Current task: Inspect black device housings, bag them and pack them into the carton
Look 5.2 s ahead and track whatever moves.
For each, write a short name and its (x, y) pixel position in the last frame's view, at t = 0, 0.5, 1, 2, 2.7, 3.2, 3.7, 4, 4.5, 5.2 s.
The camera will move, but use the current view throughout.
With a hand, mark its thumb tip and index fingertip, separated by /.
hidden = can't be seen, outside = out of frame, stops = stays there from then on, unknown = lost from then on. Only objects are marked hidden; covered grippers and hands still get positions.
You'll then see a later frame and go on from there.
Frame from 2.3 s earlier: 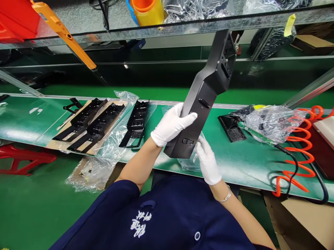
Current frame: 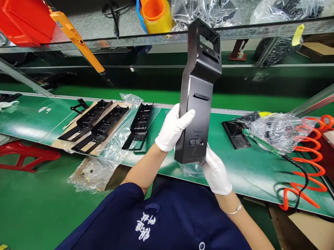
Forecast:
black device housing: (198, 94) (200, 90) (195, 90) (182, 103) (180, 103) (188, 118) (198, 131) (199, 134) (198, 135) (195, 126)
left hand: (197, 109)/(194, 107) (188, 111)/(190, 110) (190, 112)/(189, 112) (171, 114)/(181, 114) (179, 109)/(194, 110) (178, 113)/(191, 118) (188, 127)/(204, 133) (189, 132)/(205, 139) (187, 133)/(203, 138) (184, 125)/(190, 125)
right hand: (203, 152)/(194, 146) (206, 156)/(199, 155) (210, 150)/(205, 147) (203, 160)/(197, 161) (189, 165)/(191, 169) (196, 154)/(202, 147) (203, 127)/(202, 132) (209, 121)/(205, 133) (206, 124)/(202, 131) (224, 126)/(203, 130)

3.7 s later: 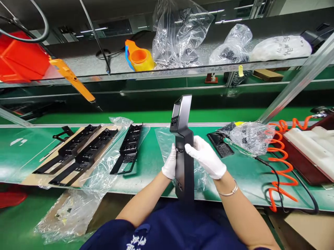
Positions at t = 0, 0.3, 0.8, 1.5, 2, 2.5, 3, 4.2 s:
black device housing: (184, 144) (185, 148) (184, 149) (180, 141) (200, 146) (207, 142) (178, 150) (172, 163)
left hand: (175, 142)/(191, 146) (177, 147)/(192, 151) (176, 148)/(191, 151) (171, 141)/(177, 140) (183, 152)/(174, 145) (165, 143)/(156, 128) (156, 168)/(152, 160) (163, 193)/(163, 179)
right hand: (185, 141)/(187, 145) (189, 135)/(190, 146) (187, 138)/(187, 145) (202, 138)/(189, 144) (229, 141)/(244, 127) (267, 135)/(261, 139) (209, 133)/(209, 122) (163, 139)/(165, 131)

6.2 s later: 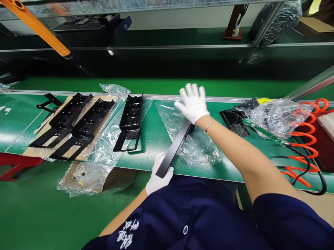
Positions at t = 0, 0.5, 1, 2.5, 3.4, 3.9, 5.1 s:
black device housing: (179, 139) (180, 131) (197, 126) (247, 141) (259, 145) (253, 145) (240, 160)
clear plastic bag: (190, 142) (190, 142) (190, 142) (190, 142) (190, 142) (190, 142) (183, 107)
left hand: (168, 167)/(166, 155) (151, 163)/(151, 156) (157, 160)/(159, 146) (183, 128)/(181, 132) (195, 128)/(194, 102) (183, 121)/(185, 105) (189, 111)/(187, 121)
right hand: (175, 107)/(180, 95) (228, 102)/(221, 101) (244, 104)/(223, 104) outside outside/(331, 184) outside (290, 214)/(294, 226)

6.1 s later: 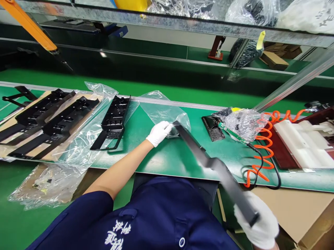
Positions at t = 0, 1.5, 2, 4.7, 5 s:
black device housing: (209, 163) (163, 117) (256, 109) hidden hidden
clear plastic bag: (164, 113) (171, 122) (257, 98) hidden hidden
black device housing: (113, 122) hidden hidden (172, 136) (186, 142)
clear plastic bag: (86, 139) (86, 139) (86, 139) (86, 139) (102, 124)
left hand: (172, 125)/(169, 131) (176, 144)/(177, 138) (218, 187)/(214, 152) (164, 135)/(164, 135) (123, 128)/(117, 129)
right hand: (237, 197)/(239, 201) (242, 173)/(237, 161) (241, 199)/(236, 174) (164, 153)/(174, 147) (181, 154)/(188, 154)

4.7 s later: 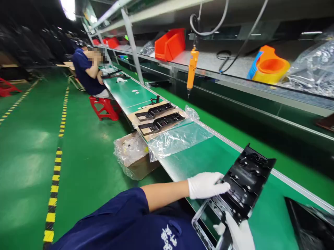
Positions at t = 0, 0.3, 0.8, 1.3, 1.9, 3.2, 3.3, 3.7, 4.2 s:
black device housing: (237, 194) (255, 219) (271, 234) (278, 238) (261, 214) (238, 230) (241, 238) (236, 238) (227, 195)
clear plastic bag: (180, 139) (182, 139) (218, 166) (205, 178) (215, 174) stops
left hand: (230, 188)/(224, 184) (188, 148)/(183, 146) (206, 167)/(206, 172) (214, 188)/(217, 180) (255, 189)/(250, 167) (202, 153)/(205, 152) (200, 155)/(203, 154) (190, 148)/(197, 148) (207, 180)/(208, 174)
right hand: (223, 208)/(227, 206) (248, 234)/(247, 236) outside/(266, 241) outside (256, 248)/(249, 239) outside outside (245, 246)/outside (233, 204)/(227, 197)

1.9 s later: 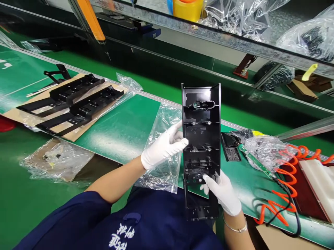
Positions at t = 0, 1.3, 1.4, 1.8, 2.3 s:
black device housing: (201, 153) (188, 174) (190, 177) (188, 179) (183, 150)
left hand: (190, 140)/(190, 121) (141, 127)/(150, 124) (139, 130)/(148, 126) (128, 126)/(143, 122) (166, 147)/(167, 141)
right hand: (201, 175)/(200, 170) (199, 179)/(204, 188) (198, 181)/(206, 192) (195, 179)/(199, 188) (187, 155)/(184, 151)

